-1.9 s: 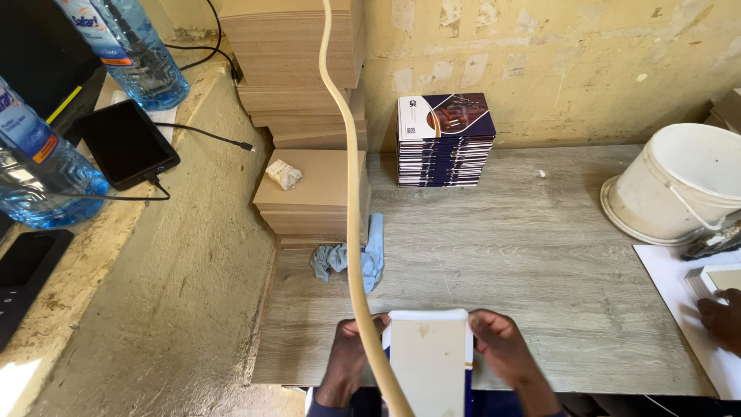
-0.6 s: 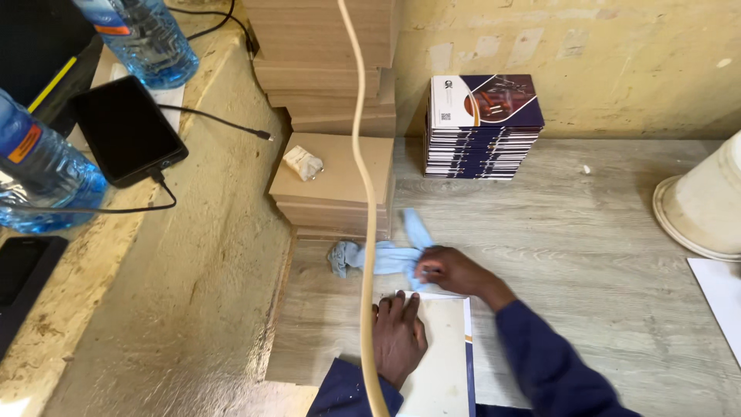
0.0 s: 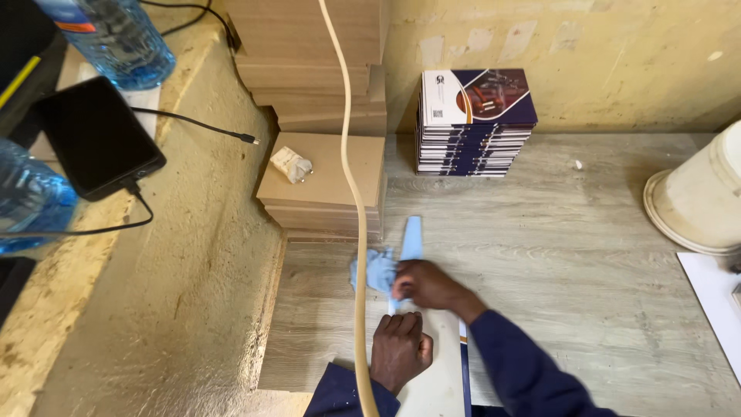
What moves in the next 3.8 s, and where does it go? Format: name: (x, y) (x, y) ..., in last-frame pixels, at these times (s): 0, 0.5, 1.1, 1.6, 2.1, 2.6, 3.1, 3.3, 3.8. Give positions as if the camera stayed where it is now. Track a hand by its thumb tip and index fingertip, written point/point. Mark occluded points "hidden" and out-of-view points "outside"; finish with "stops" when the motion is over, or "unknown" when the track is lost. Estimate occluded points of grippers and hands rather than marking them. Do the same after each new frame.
cardboard book cover with navy and white wrap: (431, 361) (443, 383) (440, 377) (438, 382) (442, 377) (443, 369) (445, 380) (443, 380) (438, 364)
light blue cloth: (387, 266) (371, 257) stops
left hand: (418, 339)/(417, 332) outside/(427, 414) (397, 360)/(402, 366) (391, 360)/(397, 350) (396, 359)/(402, 349) (395, 340)/(406, 329) (402, 350)/(405, 352) (402, 343)/(405, 341) (398, 320)/(402, 312)
right hand: (402, 295)/(400, 304) (425, 348)/(438, 336) (466, 334)/(472, 349) (473, 335)/(463, 333) (482, 326)/(475, 327) (494, 321)/(486, 321) (499, 346)/(508, 365) (483, 340)/(478, 355) (471, 309)/(460, 312)

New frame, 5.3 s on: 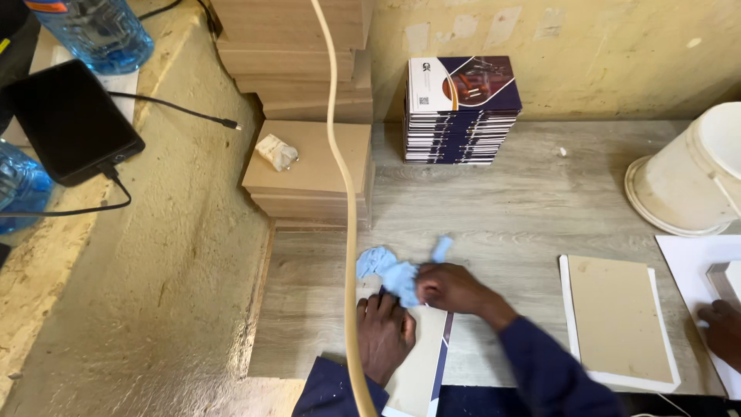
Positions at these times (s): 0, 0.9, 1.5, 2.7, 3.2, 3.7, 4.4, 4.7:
cardboard book cover with navy and white wrap: (416, 357) (413, 358) (481, 218) (456, 87) stops
cardboard book cover with navy and white wrap: (617, 321) (617, 321) (617, 321) (622, 323) (579, 376) (401, 357) (419, 326) (416, 323)
light blue cloth: (398, 273) (360, 252) stops
left hand: (406, 324)/(401, 322) (399, 338)/(396, 309) (371, 335)/(375, 336) (604, 386)/(599, 391) outside/(587, 343) (360, 371)/(342, 370) (387, 312)/(393, 290) (391, 307)/(384, 279)
right hand: (427, 306)/(426, 311) (365, 297)/(365, 261) (501, 256)/(491, 260) (737, 330)/(732, 337) (603, 395)/(613, 414) (434, 366)/(436, 350) (399, 296)/(402, 288) (405, 315)/(402, 299)

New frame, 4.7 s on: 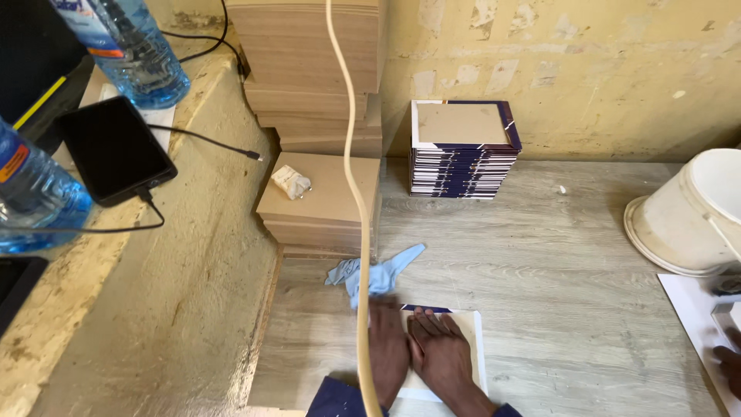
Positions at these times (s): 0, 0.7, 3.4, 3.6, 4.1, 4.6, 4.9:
cardboard book cover with navy and white wrap: (424, 352) (426, 361) (433, 403) outside (421, 346) stops
light blue cloth: (373, 275) (378, 270) (433, 263) stops
left hand: (399, 334)/(394, 305) (410, 348)/(414, 317) outside outside/(406, 399) (377, 328)/(369, 308) (401, 336)/(402, 316) (399, 340)/(401, 318)
right hand: (413, 343)/(410, 327) (366, 317)/(360, 317) (445, 358)/(433, 300) (457, 398)/(442, 373) (439, 326)/(454, 313) (415, 339)/(412, 326) (414, 351)/(444, 315)

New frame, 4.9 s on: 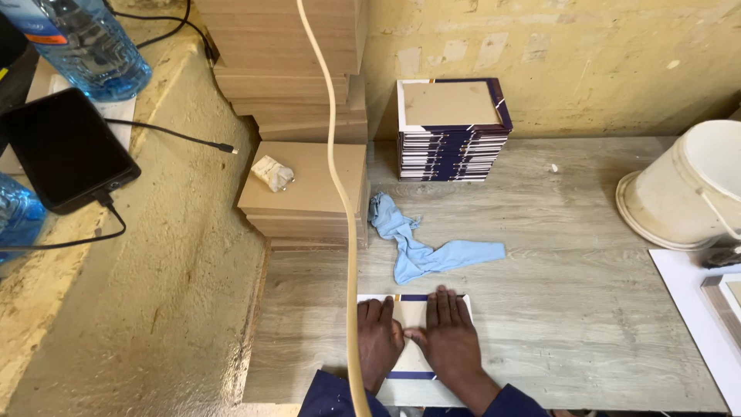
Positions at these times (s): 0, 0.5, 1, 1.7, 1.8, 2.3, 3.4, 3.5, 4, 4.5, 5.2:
cardboard book cover with navy and white wrap: (415, 337) (417, 341) (417, 341) (422, 387) (429, 394) (435, 395) (418, 382) (421, 382) (420, 376) (429, 376) (413, 349)
light blue cloth: (418, 249) (410, 253) (423, 263) (389, 246) stops
left hand: (389, 329)/(390, 307) (393, 332)/(399, 303) (391, 330)/(398, 303) (435, 415)/outside outside (399, 370)/(397, 354) (380, 348)/(384, 362) (384, 349)/(388, 360) (380, 342)/(385, 351) (386, 340)/(391, 341) (367, 305)/(378, 303)
right hand: (406, 338)/(434, 300) (409, 296)/(416, 302) (446, 310)/(449, 321) (416, 345)/(436, 345) (428, 347)/(452, 353) (455, 340)/(451, 332) (459, 330)/(455, 336) (461, 329)/(456, 338) (464, 329)/(464, 341) (472, 325)/(472, 337) (421, 312)/(428, 299)

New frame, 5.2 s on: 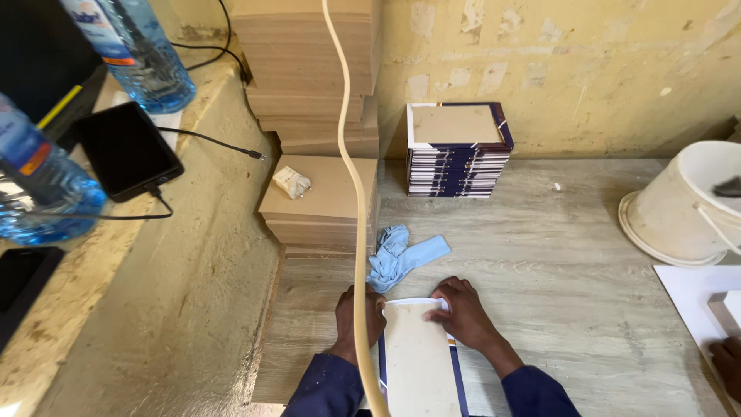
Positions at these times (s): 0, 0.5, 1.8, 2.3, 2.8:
cardboard book cover with navy and white wrap: (419, 359) (414, 371) hidden (426, 391) (439, 381)
light blue cloth: (398, 256) (398, 256) (373, 273) stops
left hand: (374, 314)/(384, 313) (400, 346)/(401, 311) unknown
right hand: (427, 323)/(434, 310) (418, 326)/(430, 335) (371, 318)/(353, 293) (404, 348)/(411, 348) (466, 353)/(461, 345)

